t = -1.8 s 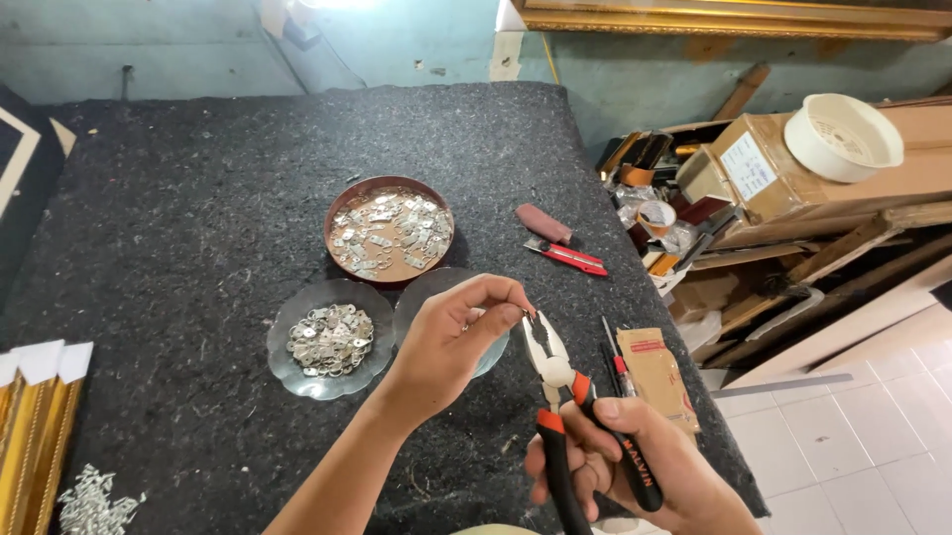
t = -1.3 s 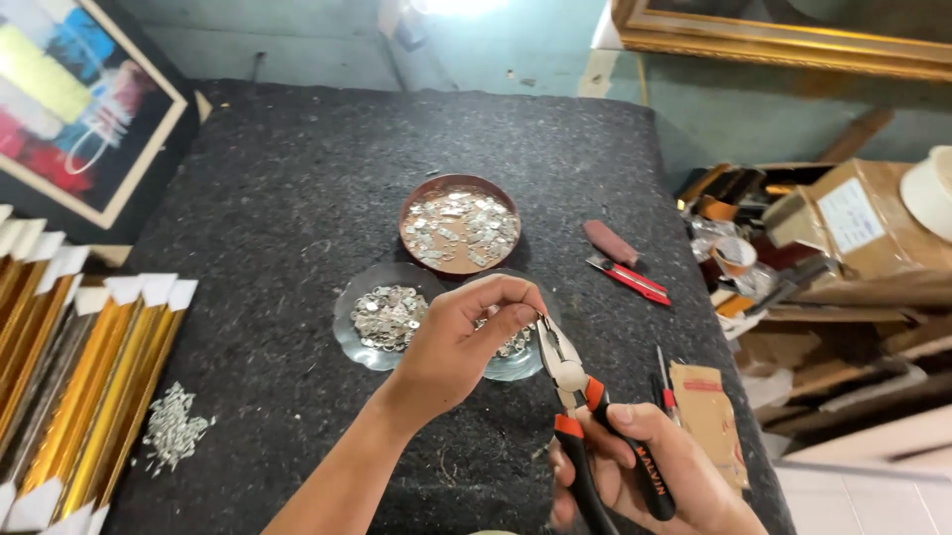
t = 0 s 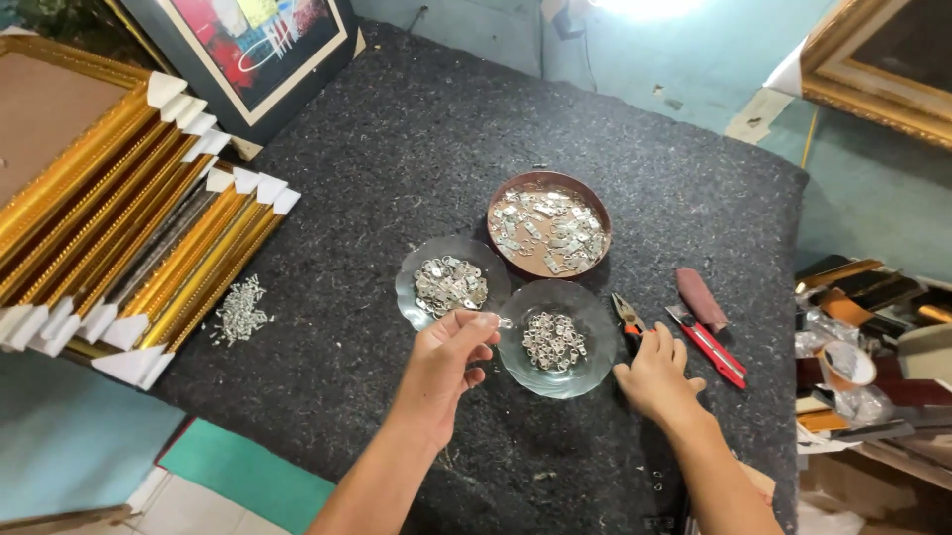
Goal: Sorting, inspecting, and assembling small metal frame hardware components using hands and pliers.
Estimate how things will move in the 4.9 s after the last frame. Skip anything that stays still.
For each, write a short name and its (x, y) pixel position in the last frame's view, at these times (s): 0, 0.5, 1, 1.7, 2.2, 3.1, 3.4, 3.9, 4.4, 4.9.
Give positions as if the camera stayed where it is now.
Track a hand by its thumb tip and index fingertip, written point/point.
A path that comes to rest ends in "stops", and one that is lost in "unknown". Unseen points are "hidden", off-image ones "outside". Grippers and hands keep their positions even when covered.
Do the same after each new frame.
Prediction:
small metal ring hanger: (501, 322) (537, 296) (478, 284) hidden hidden hidden hidden hidden hidden hidden
small metal ring hanger: hidden hidden hidden hidden hidden hidden (548, 167) (563, 158) (483, 224) (415, 307)
left hand: (496, 321)/(491, 330) (533, 293)/(544, 302) (473, 277)/(482, 286) (482, 228)/(489, 229) (535, 186)/(534, 190) (547, 182)/(541, 186) (553, 170)/(554, 170) (561, 163)/(557, 162) (477, 230)/(476, 223) (401, 305)/(400, 301)
right hand: (624, 366)/(645, 340) (616, 359)/(639, 335) (607, 339)/(631, 330) (615, 338)/(633, 329) (618, 326)/(629, 328) (619, 339)/(636, 333) (619, 339)/(639, 331) (617, 335)/(639, 323) (538, 264)/(535, 260) (422, 322)/(421, 323)

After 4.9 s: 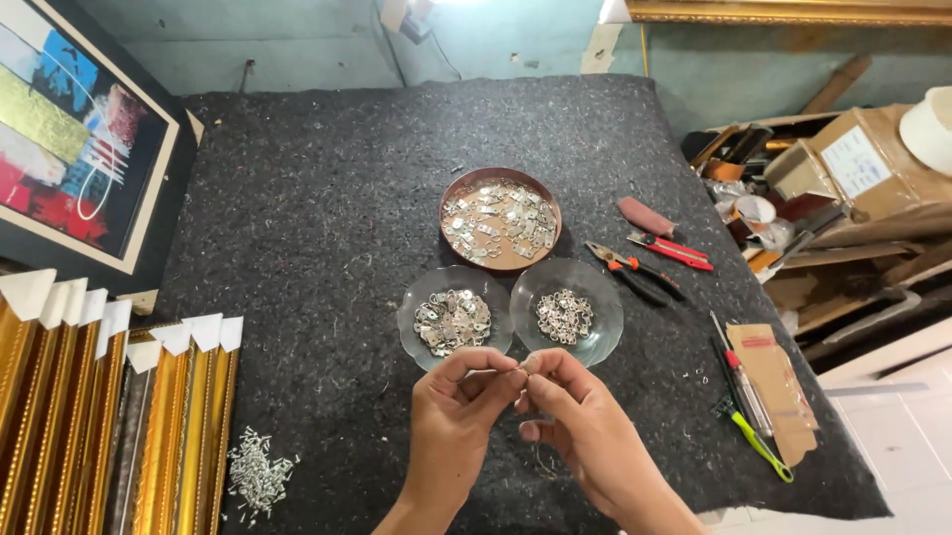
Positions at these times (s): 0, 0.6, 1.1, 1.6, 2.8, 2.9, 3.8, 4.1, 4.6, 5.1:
small metal ring hanger: (522, 369) (556, 376) (645, 340) (659, 338) (668, 337) (676, 342) (716, 362) (719, 358) (718, 365) (726, 360)
left hand: (521, 376)/(514, 372) (553, 362)/(549, 358) (649, 348)/(656, 347) (663, 340)/(661, 347) (675, 345)/(668, 349) (676, 343)/(666, 345) (725, 356)/(714, 345) (725, 354)/(717, 351) (724, 364)/(716, 358) (726, 357)/(731, 341)
right hand: (530, 376)/(526, 378) (566, 384)/(563, 386) (650, 343)/(637, 345) (667, 349)/(659, 351) (686, 348)/(656, 336) (686, 347)/(664, 344) (725, 353)/(710, 356) (729, 353)/(714, 356) (725, 367)/(719, 362) (718, 362)/(724, 348)

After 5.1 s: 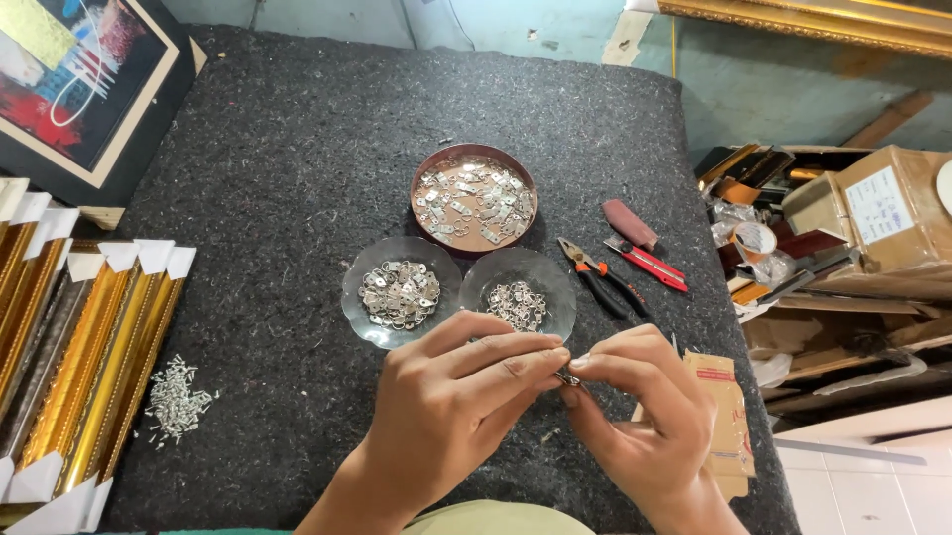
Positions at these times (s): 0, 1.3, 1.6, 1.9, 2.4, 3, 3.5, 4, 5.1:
orange and black pliers: (591, 269) (591, 269) (591, 269) (591, 269) (590, 269) (572, 289) (561, 394) (577, 422) (569, 433)
small metal ring hanger: (568, 377) (563, 365) (563, 368) (541, 340) (493, 321) (484, 289) (520, 304) (544, 327) (521, 339)
left hand: (556, 373)/(566, 357) (551, 363)/(549, 368) (555, 360)/(551, 373) (540, 343)/(534, 354) (486, 321)/(493, 326) (479, 291)/(482, 287) (506, 288)/(517, 300) (538, 317)/(533, 316) (512, 330)/(511, 335)
right hand: (571, 379)/(581, 365) (567, 363)/(580, 363) (567, 375)/(576, 371) (555, 338)/(563, 326) (595, 301)/(601, 282) (578, 302)/(539, 290) (596, 389)/(612, 445) (609, 425)/(531, 482) (595, 432)/(625, 481)

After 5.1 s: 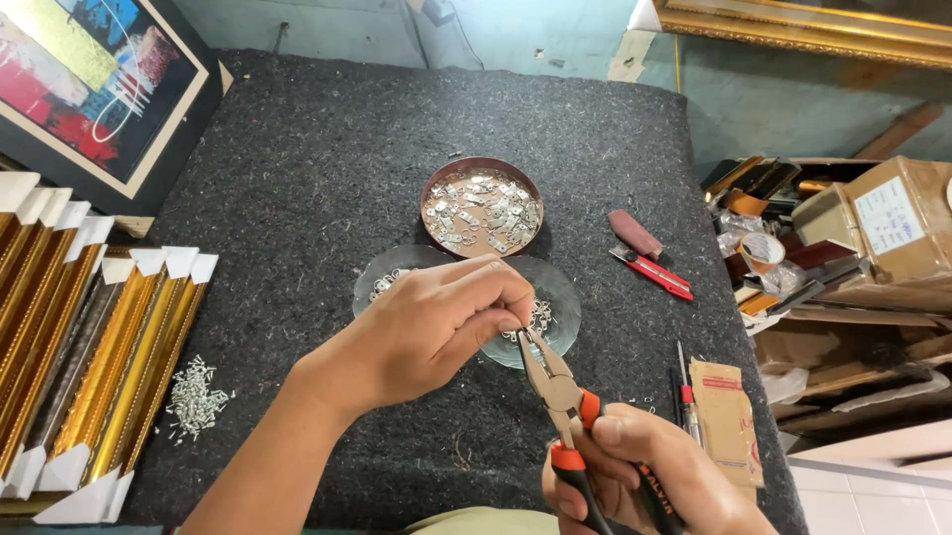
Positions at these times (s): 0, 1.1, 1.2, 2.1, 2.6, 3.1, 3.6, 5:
orange and black pliers: (570, 419) (578, 423) (578, 423) (589, 406) (573, 361) (613, 304) stops
small metal ring hanger: (524, 328) (530, 324) (530, 324) (532, 307) (486, 296) (503, 322) (505, 355) (392, 387)
left hand: (513, 316)/(513, 322) (519, 319)/(520, 319) (518, 318)/(523, 319) (510, 311)/(534, 310) (478, 292)/(481, 290) (500, 332)/(503, 306) (500, 356)/(504, 357) (378, 388)/(377, 404)
right hand: (596, 420)/(625, 467) (609, 433)/(598, 480) (607, 431)/(597, 478) (609, 407)/(642, 463) (571, 371)/(568, 388) (594, 346)/(611, 316) (513, 355)/(511, 369) (399, 396)/(398, 408)

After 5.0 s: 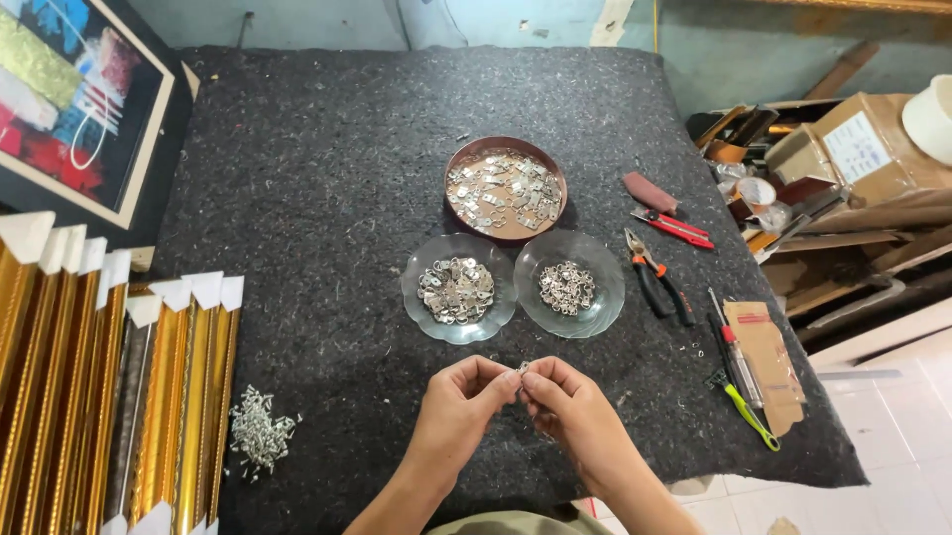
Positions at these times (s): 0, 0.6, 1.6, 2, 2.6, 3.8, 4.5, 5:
flat metal hanger plate: hidden hidden hidden hidden hidden (453, 177) (520, 212) (567, 297)
small metal ring hanger: hidden hidden hidden hidden hidden hidden (533, 214) (577, 307)
left hand: (516, 373)/(518, 389) (493, 292)/(504, 301) (447, 207)/(457, 215) (454, 187)/(463, 195) (472, 173)/(477, 176) (447, 177)/(448, 183) (515, 210)/(515, 223) (560, 290)/(552, 311)
right hand: (525, 378)/(528, 390) (612, 276)/(604, 269) (504, 157)/(500, 155) (492, 182)/(495, 174) (485, 162)/(487, 166) (457, 171)/(468, 174) (546, 213)/(537, 211) (590, 301)/(583, 297)

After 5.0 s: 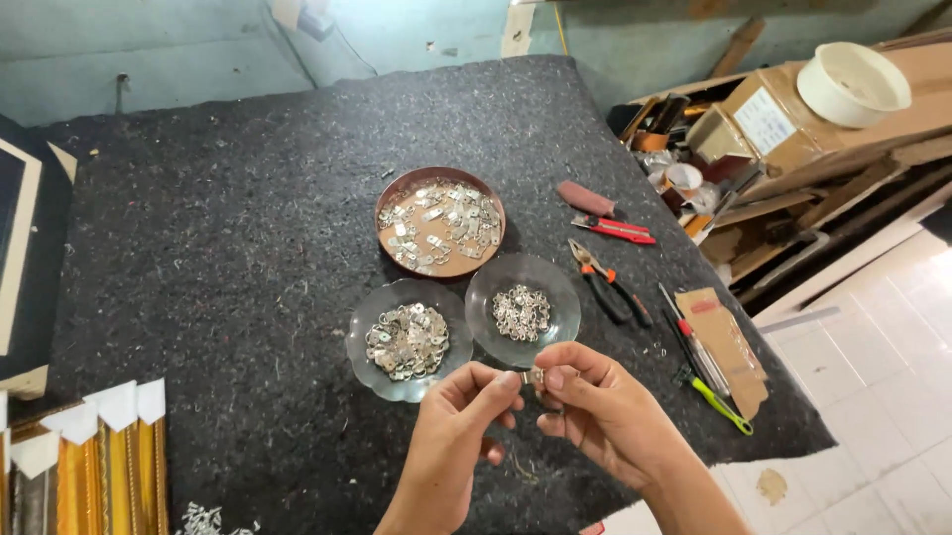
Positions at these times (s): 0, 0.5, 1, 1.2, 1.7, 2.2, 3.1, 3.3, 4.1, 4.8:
flat metal hanger plate: (524, 377) (522, 436) (548, 414) (577, 389) (635, 350) (690, 338) hidden hidden hidden hidden
small metal ring hanger: (537, 379) (538, 432) (561, 414) (587, 390) (638, 356) (690, 339) (680, 344) (692, 341) (712, 341) (685, 335)
left hand: (515, 371)/(510, 397) (520, 434)/(514, 466) (541, 409)/(537, 436) (571, 384)/(568, 407) (629, 340)/(632, 364) (691, 335)/(683, 354) (715, 362)/(696, 357) (720, 362)/(709, 344) (712, 348)/(721, 354) (700, 347)/(683, 346)
right hand: (549, 372)/(541, 365) (538, 429)/(531, 410) (575, 407)/(560, 411) (599, 379)/(591, 402) (674, 357)/(629, 352) (692, 335)/(674, 343) (692, 339)/(678, 352) (700, 343)/(695, 355) (715, 346)/(708, 356) (704, 334)/(693, 335)

